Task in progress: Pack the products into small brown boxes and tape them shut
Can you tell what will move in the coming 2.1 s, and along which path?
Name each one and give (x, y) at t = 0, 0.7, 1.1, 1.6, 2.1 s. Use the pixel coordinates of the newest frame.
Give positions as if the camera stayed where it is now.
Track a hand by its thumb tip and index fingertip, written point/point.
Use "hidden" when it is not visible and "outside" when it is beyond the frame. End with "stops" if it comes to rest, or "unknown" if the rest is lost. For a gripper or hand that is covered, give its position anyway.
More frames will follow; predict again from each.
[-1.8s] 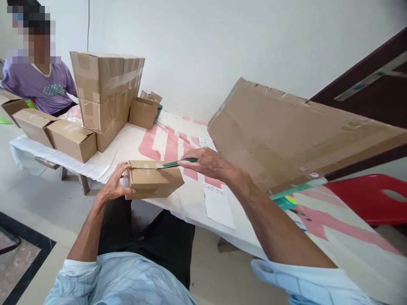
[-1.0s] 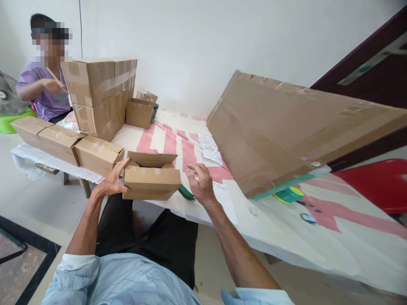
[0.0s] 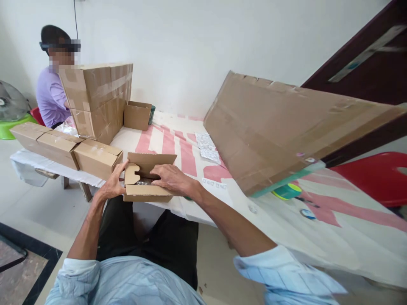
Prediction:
small brown cardboard box: (149, 179) (154, 181) (154, 181) (153, 176) (138, 123)
red snack packet: (145, 182) hidden hidden (166, 150) (149, 126)
left hand: (131, 190)/(129, 159) (134, 192)/(134, 161) (134, 192)/(133, 161) (132, 181)/(131, 154) (135, 133)/(129, 130)
right hand: (152, 182)/(152, 179) (154, 185)/(153, 188) (151, 182)/(152, 185) (168, 141)/(175, 147) (184, 116)/(163, 127)

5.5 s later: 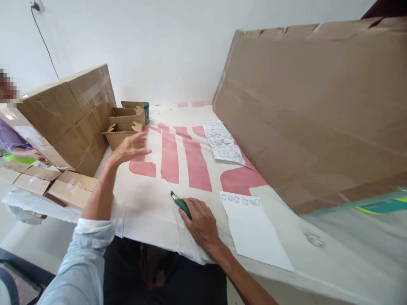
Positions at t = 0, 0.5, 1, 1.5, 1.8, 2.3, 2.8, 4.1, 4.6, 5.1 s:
small brown cardboard box: (74, 190) (82, 197) (127, 214) (137, 214) (149, 216) (137, 232) (146, 232) (158, 240) (157, 240) (156, 237)
green utility knife: (182, 206) (182, 207) (181, 210) (177, 216) (189, 254) stops
right hand: (182, 208)/(180, 201) (183, 209)/(181, 203) (184, 211)/(183, 206) (180, 211)/(183, 204) (177, 203)/(181, 197) (117, 237)/(115, 235) (134, 221)/(136, 224) (139, 218)/(143, 221) (136, 222)/(140, 219) (137, 218)/(139, 220)

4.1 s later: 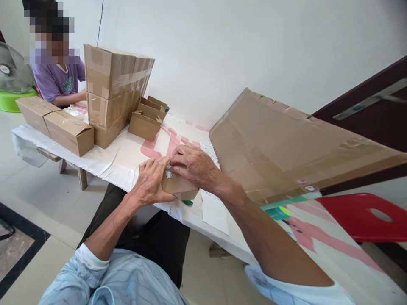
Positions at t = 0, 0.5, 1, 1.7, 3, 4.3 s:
small brown cardboard box: (178, 182) (177, 182) (176, 181) (172, 179) (150, 182) (151, 181)
green utility knife: (188, 202) (188, 202) (188, 202) (188, 202) (183, 188) hidden
left hand: (174, 199)/(173, 159) (174, 199)/(171, 158) (174, 199)/(171, 158) (172, 197)/(167, 157) (138, 184)/(126, 173) (135, 182)/(132, 163)
right hand: (170, 165)/(170, 169) (166, 168)/(168, 167) (170, 164)/(167, 168) (175, 176)/(165, 178) (186, 193)/(183, 192) unknown

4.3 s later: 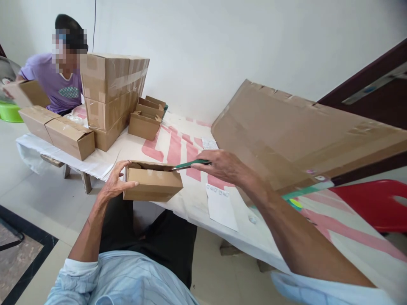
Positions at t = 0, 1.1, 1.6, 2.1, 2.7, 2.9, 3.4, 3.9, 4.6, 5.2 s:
small brown cardboard box: (153, 181) (162, 185) (161, 183) (162, 183) (164, 186) (162, 182) stops
white, teal and pink soft packet: hidden (166, 187) (166, 187) (163, 187) (185, 162) (191, 143) (168, 121) (161, 132) (168, 122) (147, 132)
left hand: (137, 183)/(133, 164) (146, 191)/(145, 157) (143, 193)/(144, 157) (144, 194)/(145, 157) (140, 184)/(146, 151) (161, 154)/(157, 118) (157, 118)/(151, 111) (154, 132)/(147, 134) (151, 133)/(164, 111) (134, 138)/(140, 129)

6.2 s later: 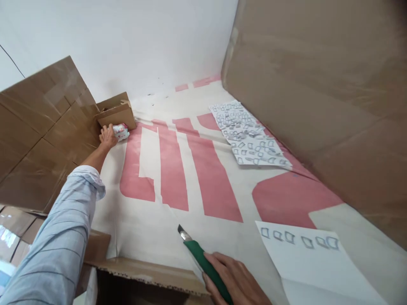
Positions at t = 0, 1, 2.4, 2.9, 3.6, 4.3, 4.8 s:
small brown cardboard box: (146, 286) (127, 190) (100, 159) stops
small brown cardboard box: (94, 250) (94, 250) (126, 283) (148, 264) (140, 301) (143, 304) (141, 304)
green utility knife: (205, 264) (201, 253) (211, 254) (221, 262) (218, 277) stops
white, teal and pink soft packet: (119, 132) (101, 150) hidden hidden hidden hidden hidden
left hand: (121, 139)/(115, 128) (109, 208)/(130, 165) outside/(77, 235) outside/(101, 244) outside/(92, 298) outside outside
right hand: (209, 274)/(200, 256) (206, 271)/(200, 257) (215, 271)/(211, 258) (215, 272)/(211, 253) outside outside outside

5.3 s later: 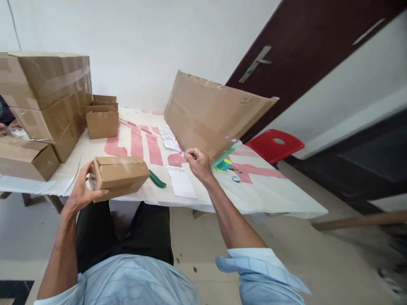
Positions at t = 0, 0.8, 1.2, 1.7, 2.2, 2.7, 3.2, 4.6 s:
small brown cardboard box: (121, 176) (114, 175) (115, 176) (117, 176) (118, 177) (121, 181) (123, 181) (127, 183)
green utility knife: (156, 180) (156, 180) (156, 180) (156, 180) (156, 180) (156, 180) (155, 171) (112, 179)
small white label sticker: (184, 154) (179, 168) (171, 168) (170, 167) (171, 169) hidden hidden hidden
left hand: (108, 190)/(94, 160) (103, 189)/(88, 163) (103, 190)/(88, 164) (103, 192)/(89, 164) (103, 192)/(89, 165) (106, 195)/(92, 173) (105, 197)/(93, 179) (109, 203)/(105, 180)
right hand: (184, 154)/(185, 157) (180, 171)/(180, 171) (172, 171)/(172, 172) (172, 172)/(171, 172) (172, 171)/(171, 173) (170, 173)/(167, 175) (159, 174)/(159, 175) (134, 172)/(138, 176)

